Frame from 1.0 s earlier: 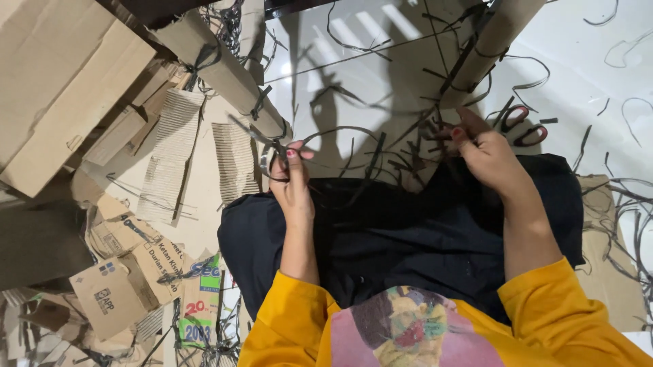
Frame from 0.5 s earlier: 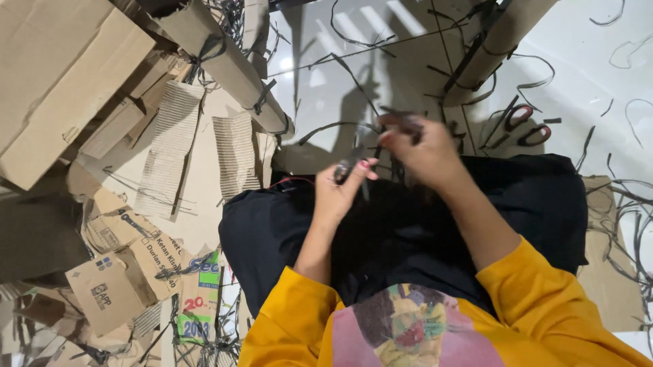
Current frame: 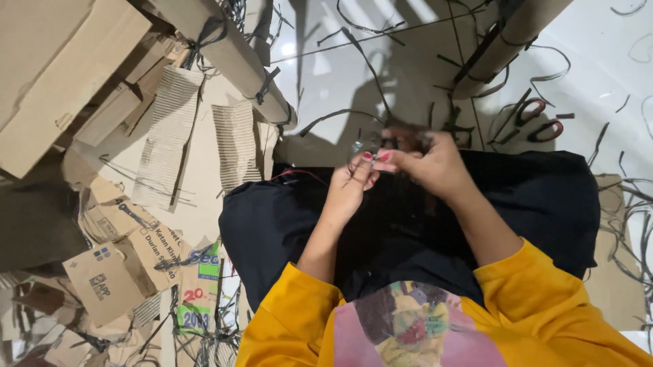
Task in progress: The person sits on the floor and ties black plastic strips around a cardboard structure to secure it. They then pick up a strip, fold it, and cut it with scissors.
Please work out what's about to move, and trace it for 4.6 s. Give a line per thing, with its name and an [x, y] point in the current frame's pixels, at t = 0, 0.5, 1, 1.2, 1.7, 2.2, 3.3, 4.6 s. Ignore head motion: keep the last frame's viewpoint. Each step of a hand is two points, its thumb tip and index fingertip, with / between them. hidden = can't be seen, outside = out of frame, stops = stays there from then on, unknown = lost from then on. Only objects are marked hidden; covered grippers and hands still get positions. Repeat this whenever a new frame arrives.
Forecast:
bunch of black plastic strips: [386, 149] [413, 143] [404, 152] [401, 153] stops
left hand: [368, 154]/[387, 157] [349, 153]/[319, 155] [386, 169]/[383, 160] [379, 166]/[378, 155] [378, 168]/[377, 161] [378, 167]/[377, 162] [388, 173]/[382, 168] [314, 150]/[319, 145]
right hand: [386, 157]/[389, 140] [398, 163]/[402, 157] [390, 163]/[390, 160] [386, 170]/[385, 158] [386, 177]/[385, 163] [389, 175]/[387, 162] [389, 179]/[390, 167] [456, 122]/[454, 138]

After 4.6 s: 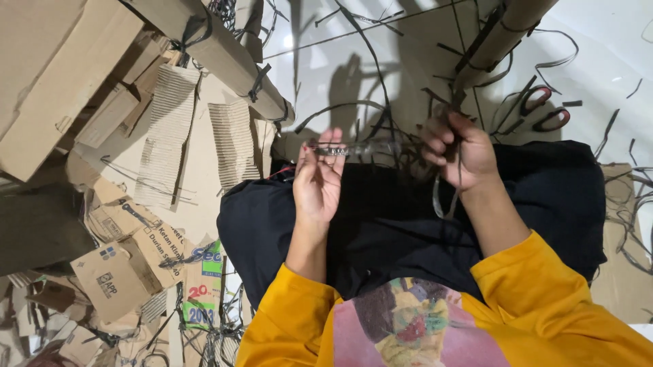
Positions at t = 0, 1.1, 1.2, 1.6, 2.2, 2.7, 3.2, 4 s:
bunch of black plastic strips: [393, 151] [394, 173] [398, 168] [405, 149] [350, 180] [424, 154] [348, 179] [302, 174]
left hand: [308, 148]/[313, 142] [343, 162]/[356, 177] [333, 170]/[343, 174] [356, 210]/[359, 210] [239, 157]/[242, 154] [372, 211]/[360, 219] [260, 148]/[284, 117] [295, 154]/[288, 164]
right hand: [452, 114]/[451, 131] [408, 148]/[421, 132] [423, 138]/[435, 127] [456, 136]/[456, 131] [386, 184]/[396, 156] [484, 116]/[484, 123] [412, 211]/[444, 200] [408, 193]/[433, 199]

